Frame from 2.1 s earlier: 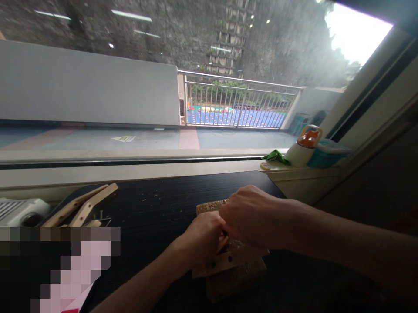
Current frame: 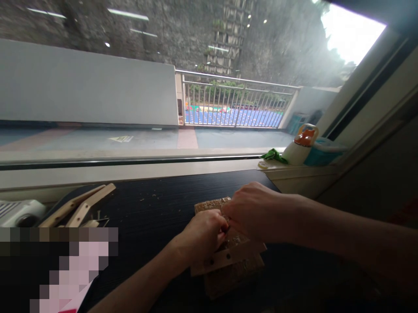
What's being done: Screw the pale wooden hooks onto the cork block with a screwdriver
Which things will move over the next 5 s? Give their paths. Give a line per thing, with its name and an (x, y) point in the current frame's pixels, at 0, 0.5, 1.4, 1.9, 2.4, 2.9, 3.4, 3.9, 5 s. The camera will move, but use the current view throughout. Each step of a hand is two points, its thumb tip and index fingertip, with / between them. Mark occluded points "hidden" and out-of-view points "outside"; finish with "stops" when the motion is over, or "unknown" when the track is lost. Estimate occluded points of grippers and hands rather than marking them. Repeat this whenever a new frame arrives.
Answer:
right hand: (238, 225)/(243, 230) (231, 222)/(237, 227) (233, 225)/(236, 229) (232, 221)/(236, 229) (230, 220)/(235, 226) (226, 218)/(232, 224) (233, 223)/(228, 222) (233, 227)/(231, 223) (232, 223)/(234, 228)

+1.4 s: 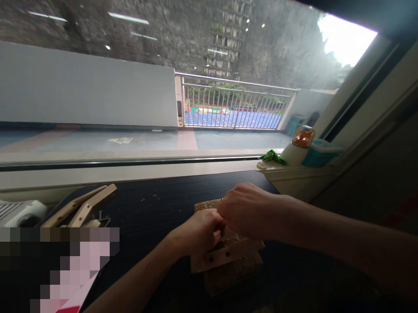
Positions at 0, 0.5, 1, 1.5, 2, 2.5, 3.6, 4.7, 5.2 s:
black-handled screwdriver: (224, 225) (222, 225) (222, 224) (223, 222) (228, 219) (229, 220) (226, 221) (226, 220) (226, 212)
right hand: (232, 223)/(235, 227) (231, 220)/(235, 227) (230, 218)/(234, 225) (226, 217)/(231, 223) (232, 221)/(228, 221) (232, 224)/(230, 221) (231, 221)/(233, 226) (231, 221)/(232, 221) (229, 217)/(230, 215)

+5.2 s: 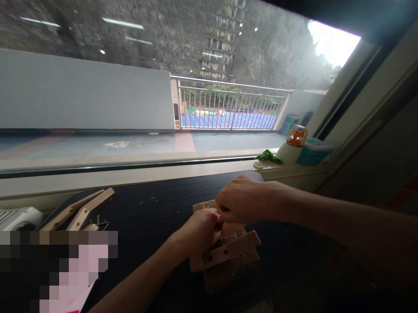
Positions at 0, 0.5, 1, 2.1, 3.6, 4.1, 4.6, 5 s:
black-handled screwdriver: (223, 210) (221, 213) (226, 216) hidden hidden hidden (227, 222) (222, 221)
left hand: (220, 229)/(222, 235) (220, 230)/(222, 235) (218, 231)/(218, 240) (50, 262)/(88, 236) outside/(42, 297) outside/(36, 272) (178, 238)/(184, 224) (213, 234)/(215, 239)
right hand: (226, 216)/(227, 214) (220, 213)/(227, 215) (232, 218)/(232, 224) unknown

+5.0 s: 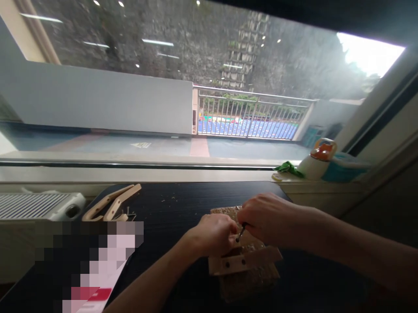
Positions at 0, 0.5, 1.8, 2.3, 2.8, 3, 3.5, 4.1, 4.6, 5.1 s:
black-handled screwdriver: (243, 229) (245, 228) (242, 230) (243, 228) (245, 221) (242, 223) (246, 223) (245, 223) (245, 220) (242, 215)
left hand: (232, 240)/(233, 246) (232, 237)/(238, 242) (237, 241)/(237, 245) (239, 238)/(239, 239) (239, 239)/(236, 242) (238, 239)/(237, 242) (238, 237)/(236, 242) (238, 238)/(236, 242) (238, 237)/(236, 243) (240, 238)/(240, 240)
right hand: (254, 227)/(254, 235) (254, 229)/(252, 236) (251, 232)/(252, 237) (249, 229)/(246, 233) (253, 224)/(251, 227) (247, 222)/(251, 228) (255, 224)/(252, 232) (251, 224)/(250, 228) (247, 224)/(246, 225) (239, 218)/(247, 221)

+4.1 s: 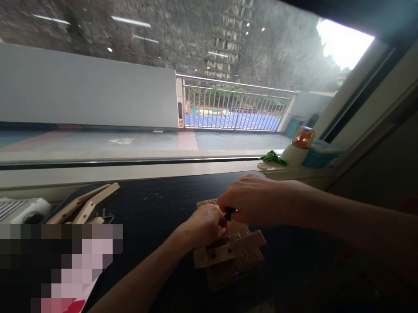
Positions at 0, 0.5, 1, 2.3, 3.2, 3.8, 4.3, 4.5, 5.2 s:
right hand: (235, 214)/(234, 218) (230, 215)/(230, 215) (223, 209)/(231, 212) (233, 212)/(236, 215) (235, 215)/(232, 216) (230, 213)/(234, 213) (233, 214)/(231, 217) stops

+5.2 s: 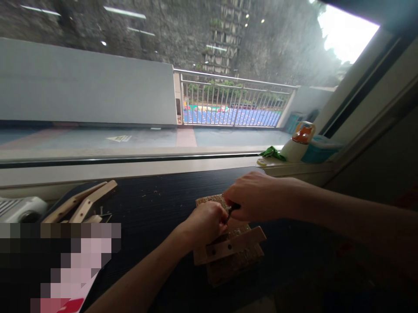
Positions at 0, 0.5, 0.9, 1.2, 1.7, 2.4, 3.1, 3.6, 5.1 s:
black-handled screwdriver: (233, 209) (231, 208) (231, 210) (232, 209) (234, 206) (234, 208) (259, 198) (253, 211) (234, 201)
left hand: (226, 225)/(223, 232) (225, 225)/(222, 232) (221, 225)/(223, 228) (224, 226)/(221, 229) (226, 225)/(224, 228) (228, 225)/(224, 227) (220, 223)/(226, 229) (225, 210)/(224, 214) (205, 226)/(203, 207)
right hand: (235, 211)/(237, 212) (233, 210)/(238, 215) (237, 208)/(241, 213) (234, 213)/(237, 215) (240, 213)/(232, 210) (242, 214)/(234, 215) (256, 199)/(254, 203) (258, 211)/(253, 210) (230, 196)/(232, 196)

